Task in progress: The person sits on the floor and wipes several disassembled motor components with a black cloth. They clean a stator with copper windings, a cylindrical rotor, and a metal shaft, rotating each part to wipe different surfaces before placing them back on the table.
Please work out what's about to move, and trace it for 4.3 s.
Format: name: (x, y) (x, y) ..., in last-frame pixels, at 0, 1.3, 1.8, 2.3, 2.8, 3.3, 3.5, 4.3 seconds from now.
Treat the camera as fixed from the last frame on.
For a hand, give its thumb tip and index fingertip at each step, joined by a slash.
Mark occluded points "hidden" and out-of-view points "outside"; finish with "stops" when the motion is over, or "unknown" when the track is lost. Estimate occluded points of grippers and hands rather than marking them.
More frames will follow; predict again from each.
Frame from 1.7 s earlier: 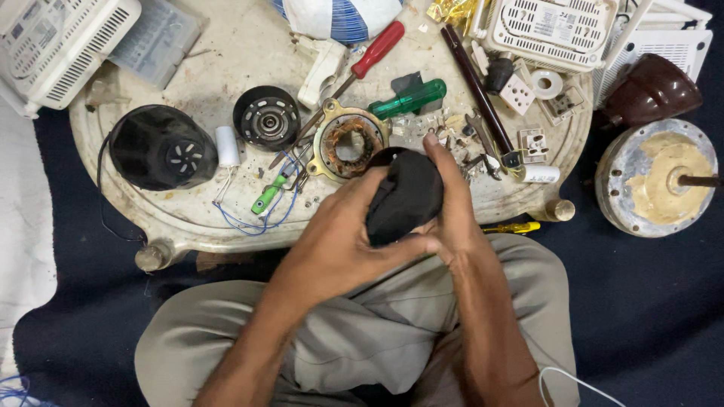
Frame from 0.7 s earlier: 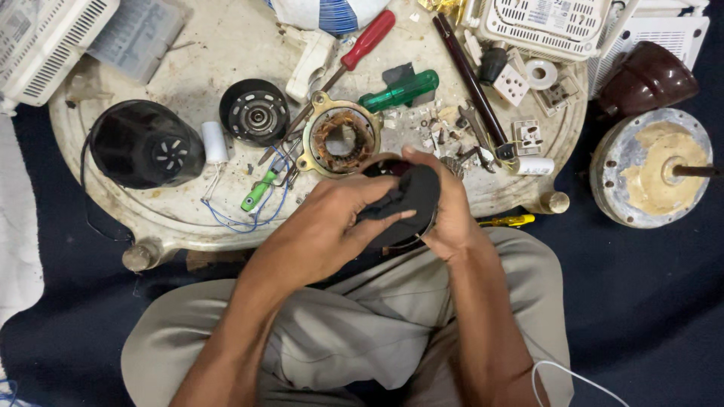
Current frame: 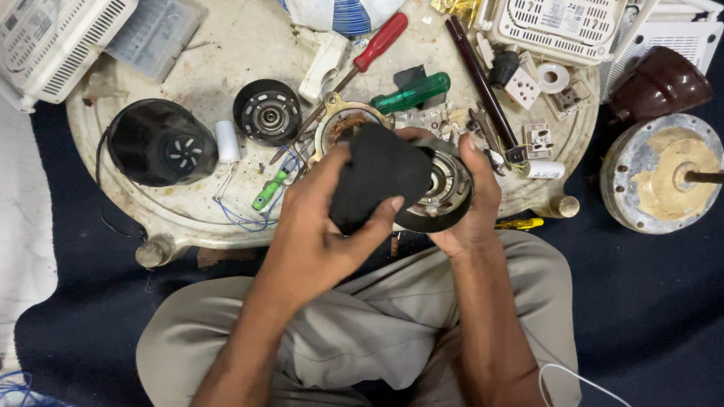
black cloth: (379, 177) (404, 185) (409, 198) (402, 188) (392, 186) (400, 201) (392, 208) (426, 270)
black cup-shaped motor housing with bearing: (432, 188) (431, 163) (414, 169) (446, 167) (440, 176) (452, 179) (455, 188) (456, 203)
left hand: (396, 206)/(372, 153) (430, 222)/(393, 157) (411, 226)/(405, 183) (399, 212)/(388, 169) (394, 217)/(376, 175) (412, 233)/(395, 183) (402, 240)/(390, 190) (401, 266)/(431, 213)
right hand: (472, 137)/(407, 137) (454, 152)/(428, 120) (440, 143)/(410, 137) (498, 133)/(452, 116) (492, 158)/(449, 133) (513, 148)/(462, 125) (520, 167)/(466, 148) (533, 198)/(463, 173)

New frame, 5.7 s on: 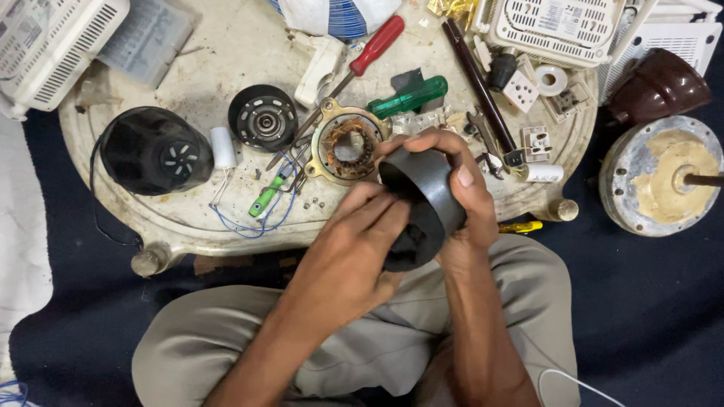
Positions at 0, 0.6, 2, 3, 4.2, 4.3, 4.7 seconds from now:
black cloth: (413, 240) (409, 238) (432, 239) (431, 239) (373, 205) (370, 202) (347, 190)
black cup-shaped motor housing with bearing: (423, 192) (429, 188) (435, 186) (435, 187) (468, 191) (470, 189) (483, 187)
left hand: (395, 269)/(408, 205) (404, 273)/(408, 201) (412, 229)/(422, 197) (412, 222)/(425, 204) (389, 221)/(386, 186) (384, 214)/(380, 181) (364, 192)/(356, 166)
right hand: (466, 178)/(415, 153) (482, 175)/(428, 147) (471, 165)/(426, 141) (466, 163)/(423, 144) (527, 165)/(458, 146) (533, 159)/(462, 144) (559, 154)/(476, 138)

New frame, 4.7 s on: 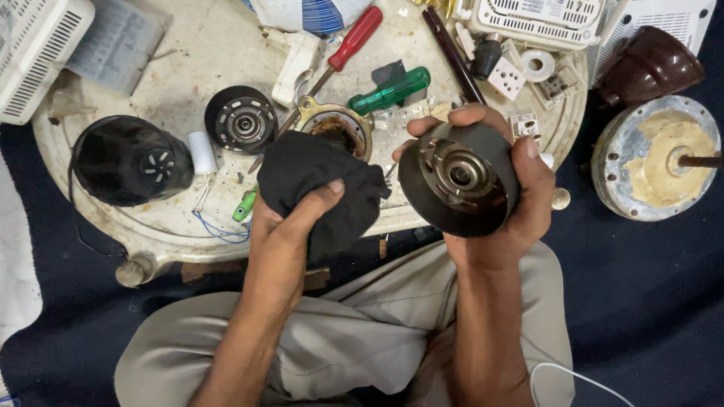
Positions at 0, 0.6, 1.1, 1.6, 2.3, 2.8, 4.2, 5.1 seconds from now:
black cloth: (320, 187) (323, 180) (345, 173) (335, 190) (410, 226) (423, 219) (356, 183) (395, 197)
black cup-shaped motor housing with bearing: (458, 179) (452, 176) (458, 165) (457, 171) (445, 174) (416, 173) (438, 172) (405, 175)
left hand: (337, 189)/(329, 162) (341, 183)/(296, 154) (356, 183)/(323, 147) (356, 200)/(306, 170) (395, 223)/(383, 204) (397, 218)/(402, 200) (375, 202)/(354, 153) (396, 206)/(393, 167)
right hand: (535, 141)/(449, 127) (541, 136)/(446, 117) (549, 119)/(435, 118) (531, 112)/(431, 117) (502, 132)/(416, 126) (449, 149)/(387, 137) (492, 133)/(420, 126) (434, 155)/(406, 132)

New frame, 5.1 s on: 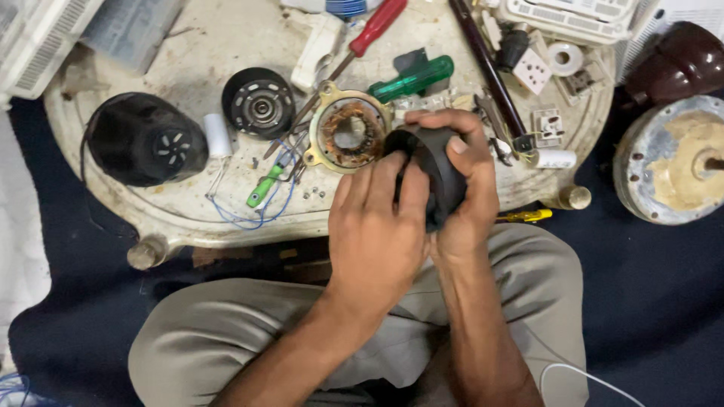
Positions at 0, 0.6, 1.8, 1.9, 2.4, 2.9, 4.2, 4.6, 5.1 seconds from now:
black cloth: (416, 192) (396, 234) (429, 197) (430, 198) (370, 152) (402, 179) (442, 199) (395, 185) (422, 207)
black cup-shaped motor housing with bearing: (429, 171) (425, 194) (439, 167) (437, 169) (453, 158) (450, 163) (430, 167) (460, 173) (481, 170)
left hand: (416, 202)/(416, 162) (416, 219)/(418, 206) (424, 222)/(442, 188) (423, 225)/(444, 193) (391, 171)/(332, 140) (395, 160)/(385, 150) (424, 232)/(443, 202) (391, 182)/(393, 158) (405, 195)/(410, 168)
right hand: (460, 151)/(431, 126) (451, 207)/(423, 173) (479, 138)/(439, 117) (479, 137)/(438, 119) (503, 120)/(461, 102) (478, 150)/(450, 119) (462, 142)/(432, 129) (493, 124)/(440, 114) (537, 129)/(479, 108)

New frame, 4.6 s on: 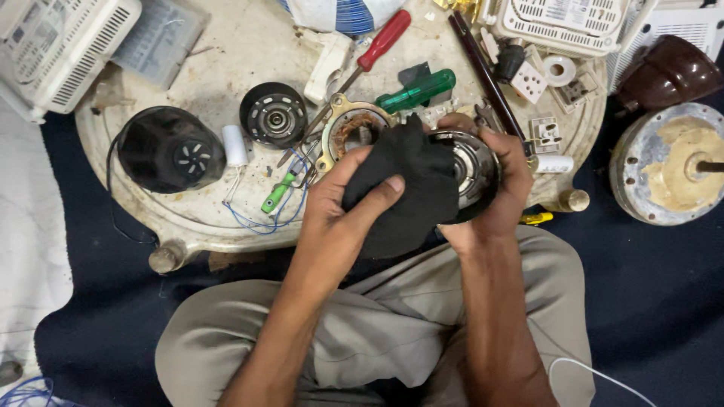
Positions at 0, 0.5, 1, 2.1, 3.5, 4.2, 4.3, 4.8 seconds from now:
black cloth: (403, 187) (428, 206) (459, 227) (405, 210) (386, 184) (404, 216) (406, 217) (423, 221)
black cup-shaped motor housing with bearing: (464, 175) (483, 173) (471, 155) (433, 179) (442, 190) (426, 179) (425, 180) (424, 194)
left hand: (399, 183)/(401, 161) (412, 194)/(417, 169) (435, 217)/(438, 185) (404, 218)/(414, 170) (360, 199)/(367, 154) (410, 219)/(415, 180) (411, 226)/(423, 186) (440, 245)/(432, 206)
right hand: (494, 130)/(444, 121) (534, 133)/(480, 115) (527, 146)/(483, 126) (444, 177)/(444, 154) (448, 141)/(413, 146) (438, 166)/(430, 142) (437, 165)/(429, 143) (433, 144)/(414, 143)

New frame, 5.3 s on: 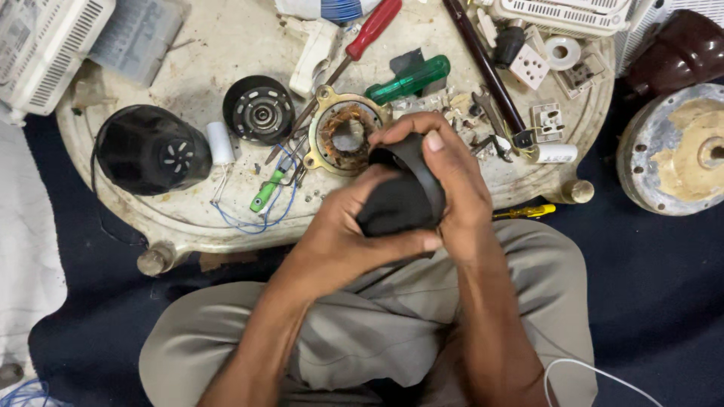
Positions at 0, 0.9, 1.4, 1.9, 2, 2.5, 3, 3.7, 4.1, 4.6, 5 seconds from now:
black cloth: (395, 206) (411, 219) (359, 165) (374, 158) (382, 160) (393, 161) (401, 213) (395, 147) (408, 187) (400, 157) (405, 178)
black cup-shaped motor housing with bearing: (411, 179) (405, 180) (432, 166) (437, 164) (438, 164) (435, 166) (419, 170) (440, 157) (424, 162) (442, 161) (432, 164)
left hand: (431, 247)/(428, 204) (399, 248)/(416, 207) (372, 193)/(351, 149) (382, 187)/(362, 149) (381, 195)/(371, 150) (382, 211)/(388, 157) (419, 211)/(414, 192) (395, 190)/(380, 144) (423, 204)/(440, 172) (385, 201)/(388, 151) (407, 203)/(406, 154)
right hand: (438, 141)/(397, 140) (422, 133)/(393, 137) (470, 106)/(418, 113) (482, 108)/(430, 112) (484, 105)/(433, 110) (487, 109)/(428, 116) (470, 118)/(414, 126) (499, 104)/(445, 102) (481, 110)/(426, 111) (506, 100)/(440, 109) (489, 116)/(432, 116)

